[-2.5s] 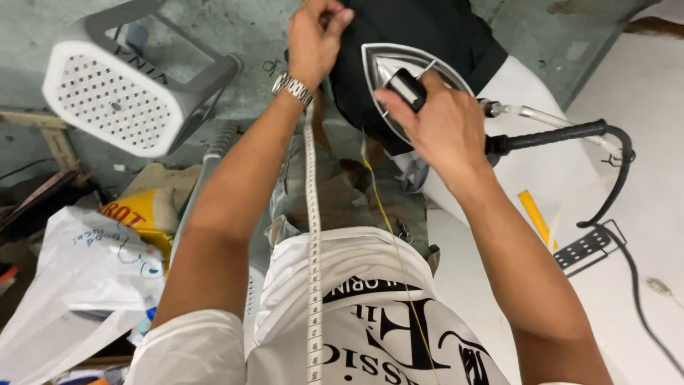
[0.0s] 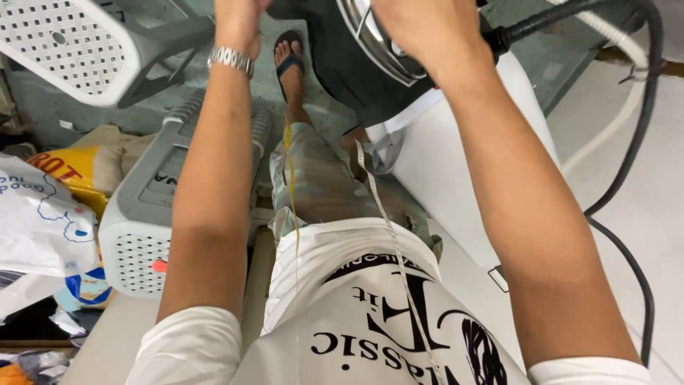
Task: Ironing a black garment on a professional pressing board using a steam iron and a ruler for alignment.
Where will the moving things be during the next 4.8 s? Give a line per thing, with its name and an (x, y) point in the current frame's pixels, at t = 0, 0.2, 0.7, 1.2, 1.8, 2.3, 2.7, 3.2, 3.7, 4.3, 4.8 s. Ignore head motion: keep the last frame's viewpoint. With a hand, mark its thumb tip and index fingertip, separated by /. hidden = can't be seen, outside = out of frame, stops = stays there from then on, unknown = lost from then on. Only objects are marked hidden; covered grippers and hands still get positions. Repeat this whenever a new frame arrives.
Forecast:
steam iron: (387, 37) (398, 69) (525, 253) (564, 300) (556, 271) (556, 271) (556, 271) hidden hidden hidden (564, 271)
black garment: (353, 53) (386, 15) (386, 15) (386, 15) (381, 22) (406, 31) (426, 51) (406, 33) (428, 26) (437, 14) (407, 13)
left hand: outside/(215, 3) (250, 7)/(256, 7) (379, 90)/(391, 53) (391, 96)/(392, 56) (366, 111)/(354, 84) (391, 142)/(397, 124) (342, 8)/outside outside (352, 2)/outside outside outside
right hand: (349, 7)/(391, 13) (347, 66)/(393, 66) (513, 216)/(508, 219) (572, 270)/(546, 281) (592, 167)/(604, 167) (495, 46)/(525, 45) (507, 80)/(528, 83) (430, 85)/(442, 103) (464, 91)/(486, 102) (371, 24)/outside (546, 244)/(563, 247)

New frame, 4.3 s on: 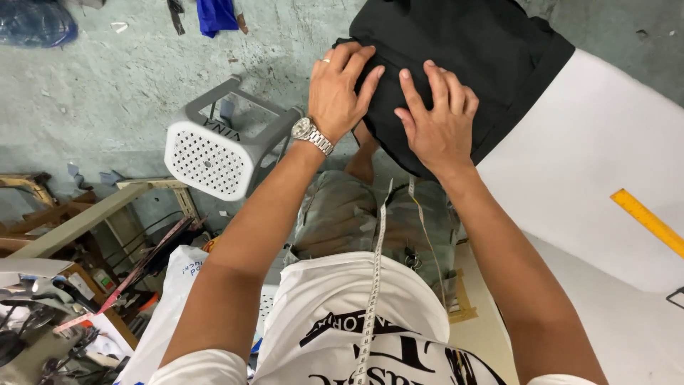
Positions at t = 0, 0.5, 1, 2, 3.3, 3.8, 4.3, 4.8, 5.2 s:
steam iron: hidden outside outside (429, 80) (487, 126) (441, 64) (499, 146) (437, 104) (474, 137)
black garment: (454, 75) (439, 78) (435, 103) (411, 72) hidden (407, 99) (431, 82) (428, 80) (423, 91)
left hand: (380, 70)/(373, 49) (383, 81)/(375, 62) (370, 80)/(362, 56) (365, 42)/(368, 44) unknown
right hand: (395, 108)/(403, 73) outside outside (404, 87)/(453, 75) (473, 129)/(508, 123) (418, 32)/(476, 37) (475, 153)/(514, 133) (410, 88)/(452, 101) (457, 137)/(496, 129)

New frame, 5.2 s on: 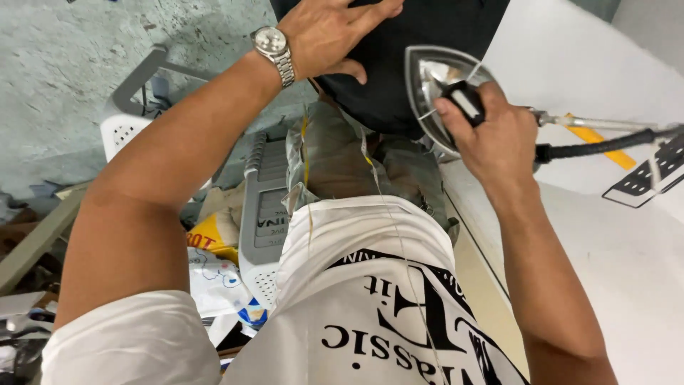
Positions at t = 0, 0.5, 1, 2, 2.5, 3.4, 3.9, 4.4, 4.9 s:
steam iron: (454, 98) (381, 33) (490, 94) (668, 186) (668, 186) (668, 186) (668, 186) (668, 186) outside
black garment: (401, 53) (401, 53) (401, 53) (401, 53) (385, 31) (390, 53) (427, 57) (434, 62) (424, 65)
left hand: (360, 72)/(400, 1) (251, 20)/outside (373, 92)/(369, 54) (357, 157)/(356, 147) (409, 111)/(410, 82) (390, 164)/(381, 130) (415, 79)/(422, 49) (407, 69)/(408, 40) (405, 79)/(388, 35)
right hand: (440, 102)/(473, 86) (330, 44)/(382, 43) (494, 65)/(497, 71) unknown

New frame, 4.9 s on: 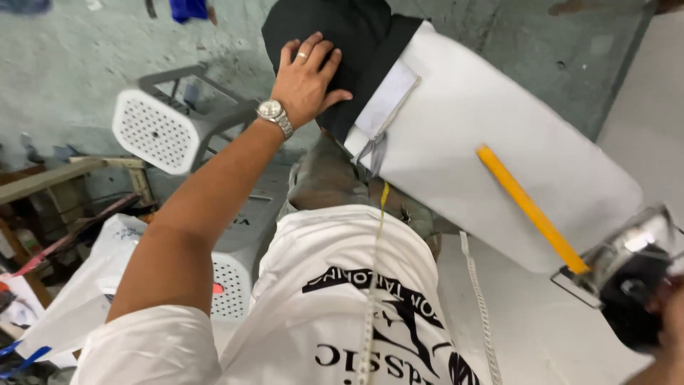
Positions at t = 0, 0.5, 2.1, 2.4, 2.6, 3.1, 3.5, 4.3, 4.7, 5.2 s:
steam iron: (631, 276) (422, 114) (303, 36) (369, 86) (371, 71) (318, 42) (317, 41) (597, 318) (611, 263) (613, 269)
black garment: (337, 53) (337, 57) (319, 48) (319, 48) (319, 48) (319, 48) (319, 48) (319, 48) (319, 48) (320, 53)
right hand: (666, 275)/(665, 271) (429, 106)/(461, 120) (273, 53)/(320, 55) (377, 94)/(406, 107) (378, 77)/(413, 98) (314, 41)/(362, 50) (290, 26)/(337, 40) (602, 277)/(599, 312) (665, 235)/(632, 253) (570, 192)/(570, 179)

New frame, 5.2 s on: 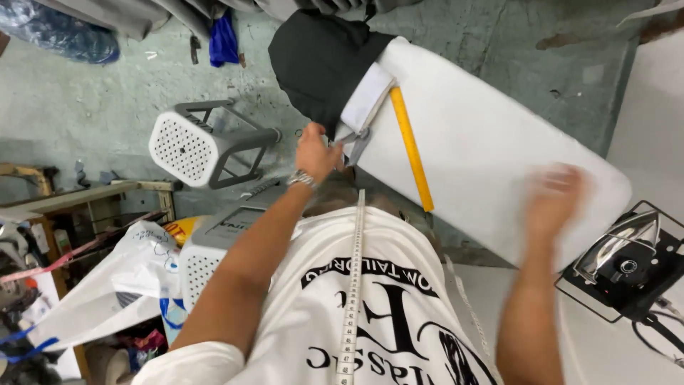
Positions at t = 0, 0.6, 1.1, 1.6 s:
black garment: (321, 64) (264, 47) (134, 9) outside
yellow ruler: (411, 149) (503, 162) (483, 192) (483, 192)
left hand: (340, 143)/(322, 133) (226, 32)/(219, 30) unknown
right hand: (569, 185)/(568, 174) (491, 180)/(505, 173) outside outside

